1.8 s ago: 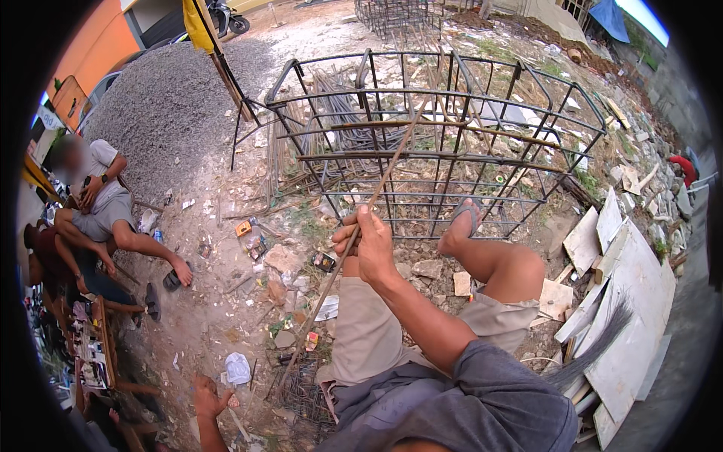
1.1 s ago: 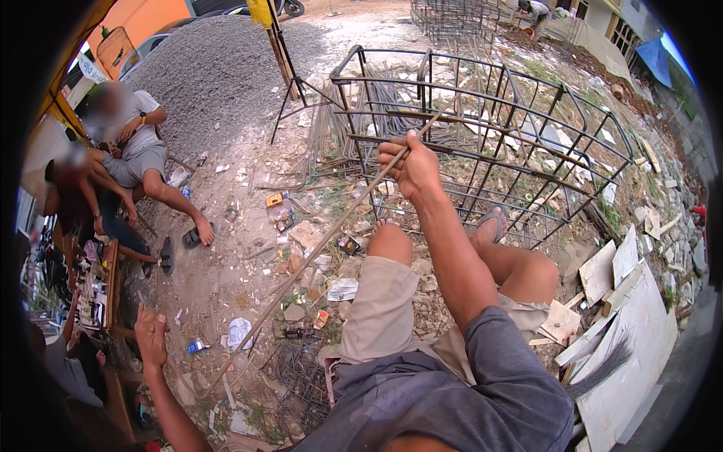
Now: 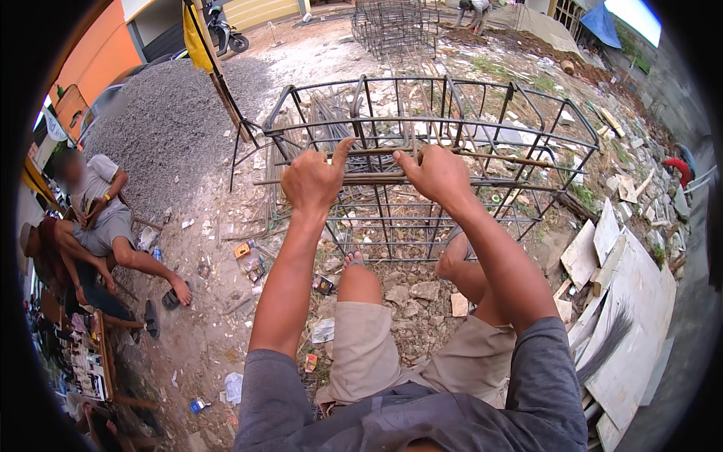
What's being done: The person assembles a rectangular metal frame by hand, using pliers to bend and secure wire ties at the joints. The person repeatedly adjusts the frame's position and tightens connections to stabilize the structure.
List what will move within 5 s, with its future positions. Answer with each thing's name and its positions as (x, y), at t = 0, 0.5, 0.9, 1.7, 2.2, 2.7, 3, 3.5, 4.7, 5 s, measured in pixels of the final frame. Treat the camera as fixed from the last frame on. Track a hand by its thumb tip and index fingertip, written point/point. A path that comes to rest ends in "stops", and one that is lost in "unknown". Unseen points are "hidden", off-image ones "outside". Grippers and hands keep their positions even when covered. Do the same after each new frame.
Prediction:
rectangular rebar cage: (429, 164) (429, 164) (427, 159) (427, 174) (429, 185) (433, 189) (428, 193) (425, 191) (432, 202) (435, 227)
L-shaped rusty rebar rod: (411, 164) (424, 117) (403, 117) (399, 148) (402, 156) (407, 155) (399, 159) (393, 151) (394, 166) (401, 198)
left hand: (354, 145)/(323, 175) (368, 148)/(336, 148) (357, 142)/(331, 123) (334, 192)/(314, 187) (332, 222)/(311, 216) (335, 234)/(314, 226) (329, 236)/(312, 230) (317, 238)/(302, 230) (340, 255)/(309, 264) (341, 294)/(309, 294)
right hand: (401, 156)/(423, 175) (417, 105)/(437, 113) (403, 132)/(423, 129) (403, 142)/(416, 158) (398, 179)/(429, 149) (403, 153)/(417, 158) (398, 142)/(408, 147) (383, 148)/(399, 149) (386, 166)/(399, 168) (387, 200)/(403, 196)

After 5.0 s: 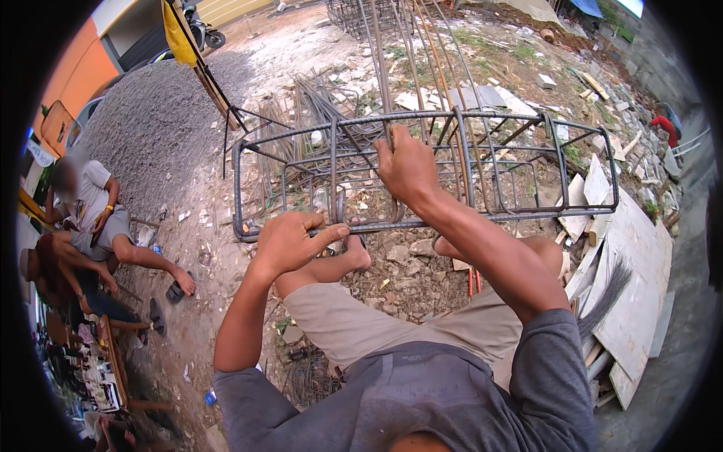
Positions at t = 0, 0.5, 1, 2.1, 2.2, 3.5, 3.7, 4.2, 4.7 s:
rectangular rebar cage: (424, 169) (425, 189) (414, 191) (414, 193) (414, 194) (425, 197) (427, 196) (460, 184) (461, 170)
L-shaped rusty rebar rod: (390, 138) (388, 155) (388, 157) (388, 158) (388, 160) (384, 155) (385, 153) (353, 140) (323, 126)
left hand: (344, 231)/(313, 240) (350, 254)/(326, 257) (353, 250)/(326, 247) (359, 266)/(350, 243) (359, 267)/(350, 242) (380, 142)/(391, 151) (376, 134)/(399, 147) (350, 124)/(356, 132) (318, 119)/(327, 128)
right hand: (377, 142)/(391, 139) (375, 162)/(391, 164) (375, 165)/(391, 165) (368, 177)/(391, 163) (368, 177)/(391, 163) (384, 173)/(390, 167) (384, 173)/(393, 163) (450, 245)/(457, 207) (506, 306)/(505, 307)

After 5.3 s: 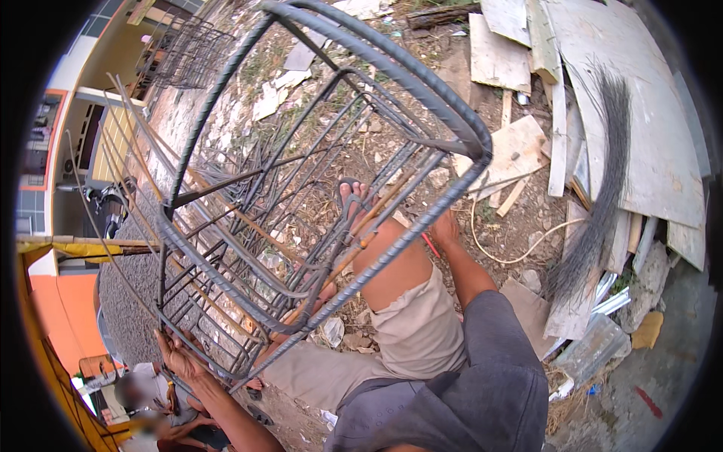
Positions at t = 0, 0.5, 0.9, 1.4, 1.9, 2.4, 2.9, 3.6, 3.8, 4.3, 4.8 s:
rectangular rebar cage: (299, 198) (298, 220) (270, 277) (227, 335) (230, 333) (234, 327) (231, 334) (230, 333) (232, 333) (226, 340) (230, 334)
L-shaped rusty rebar rod: (164, 328) (169, 324) (183, 317) (186, 311) (184, 309) (189, 304) (187, 311) (186, 311) (187, 310) (184, 316) (186, 310)
thin tie wire: hidden (479, 196) (532, 224) (204, 320) (193, 318) (198, 307) (192, 311) (192, 308) (187, 327) (172, 297) (173, 307)
left hand: (154, 331)/(163, 330) (164, 328)/(169, 317) (175, 316)/(181, 302) (178, 312)/(184, 300) (176, 308)/(180, 299) (178, 307)/(179, 291) (174, 310)/(180, 297) (172, 309)/(178, 298) (173, 307)/(179, 297) (171, 310)/(185, 310) (173, 307)/(190, 302)
right hand: (435, 215)/(434, 207) (479, 206)/(478, 197) (525, 263)/(537, 243) (212, 328)/(211, 322) (192, 324)/(194, 311) (193, 302)/(198, 304) (188, 306)/(191, 308) (188, 303)/(191, 307) (185, 332)/(191, 322) (165, 297)/(166, 284) (165, 306)/(167, 292)

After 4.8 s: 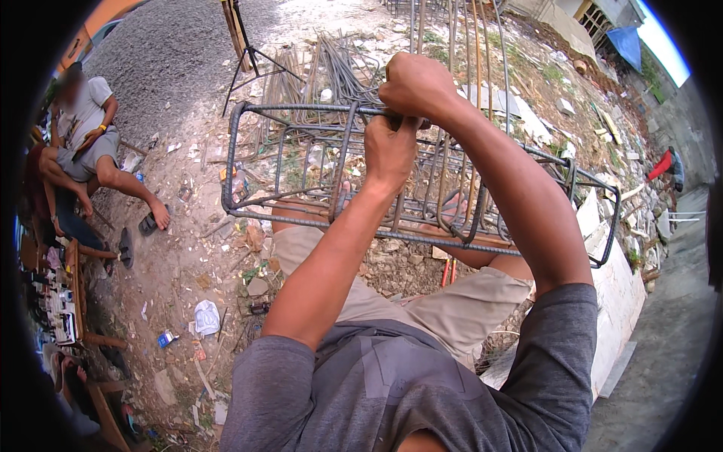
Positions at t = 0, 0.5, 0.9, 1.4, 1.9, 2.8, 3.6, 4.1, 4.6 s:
thin tie wire: (384, 99) (384, 87) (392, 86) (423, 124) (423, 132) (386, 77) (403, 90) (401, 91) (416, 94)
left hand: (418, 110)/(421, 127) (418, 107)/(418, 127) (416, 104)/(414, 111) (415, 110)/(417, 114) (420, 121)/(417, 115) (425, 131)/(410, 112) (394, 96)/(417, 117) (409, 103)/(423, 117) (406, 101)/(421, 113)
right hand: (392, 91)/(399, 91) (384, 86)/(396, 91) (388, 81)/(403, 92) (437, 132)/(436, 128) (441, 142)/(437, 134) (391, 61)/(392, 69) (403, 70)/(404, 82) (406, 74)/(405, 82) (425, 85)/(422, 93)

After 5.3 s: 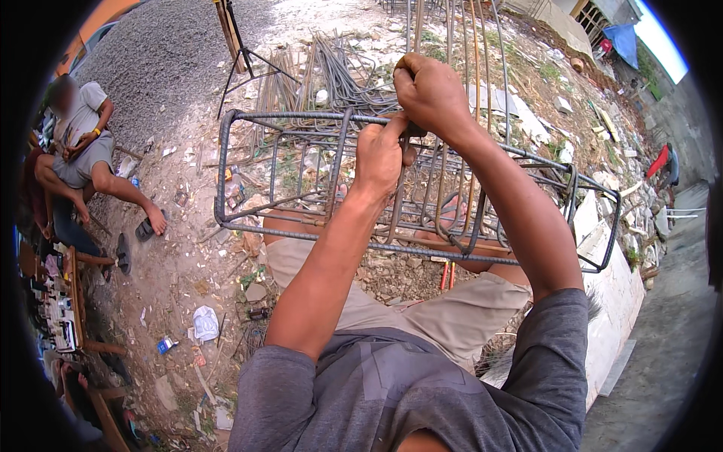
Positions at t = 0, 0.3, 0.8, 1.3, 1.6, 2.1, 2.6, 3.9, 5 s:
thin tie wire: (396, 85) (394, 86) (416, 100) (429, 150) (427, 136) (428, 123) (412, 118) (419, 85) (407, 112)
left hand: (404, 110)/(423, 131) (406, 112)/(422, 128) (397, 105)/(413, 119) (418, 119)/(412, 121) (424, 127)/(414, 120) (426, 127)/(413, 121) (420, 130)/(414, 124) (420, 122)/(411, 117) (395, 119)/(416, 122)
right hand: (399, 71)/(402, 76) (400, 71)/(397, 75) (428, 89)/(422, 95) (444, 165)/(446, 166) (448, 157)/(440, 151) (437, 119)/(434, 133) (410, 128)/(415, 131) (426, 79)/(431, 75) (421, 130)/(433, 127)

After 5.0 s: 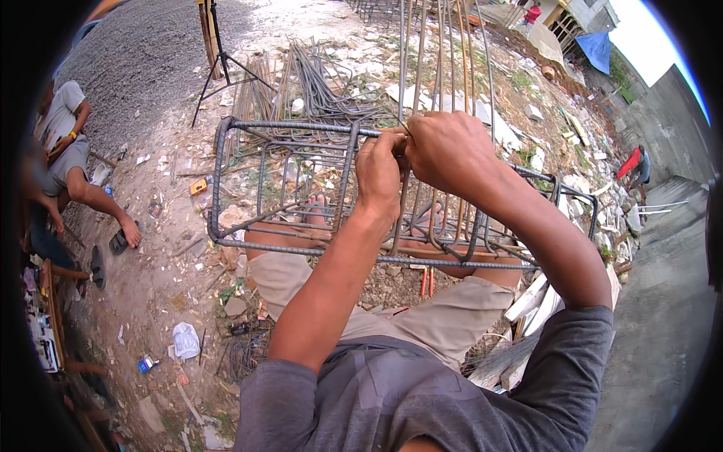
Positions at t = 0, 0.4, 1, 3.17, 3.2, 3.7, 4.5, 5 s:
rectangular rebar cage: (404, 198) (395, 195) (394, 197) (411, 114) (410, 114) (412, 107) (411, 103) (402, 100)
L-shaped rusty rebar rod: (410, 141) (418, 143) (415, 142) (395, 71) (396, 71) (398, 72) (401, 67) (383, 64)
thin tie wire: (404, 127) (424, 142) (410, 137) hidden hidden hidden hidden hidden
left hand: (391, 133)/(412, 136) (416, 142)/(416, 132) (407, 144)/(416, 132) (327, 132)/(313, 82) (329, 128)/(317, 78) (323, 104)/(334, 79) (313, 79)/(340, 57) (316, 64)/(331, 47)
right hand: (418, 145)/(428, 142) (433, 153)/(437, 145) (435, 151)/(425, 142) (462, 93)/(475, 88) (463, 92)/(476, 88) (466, 94)/(478, 91) stops

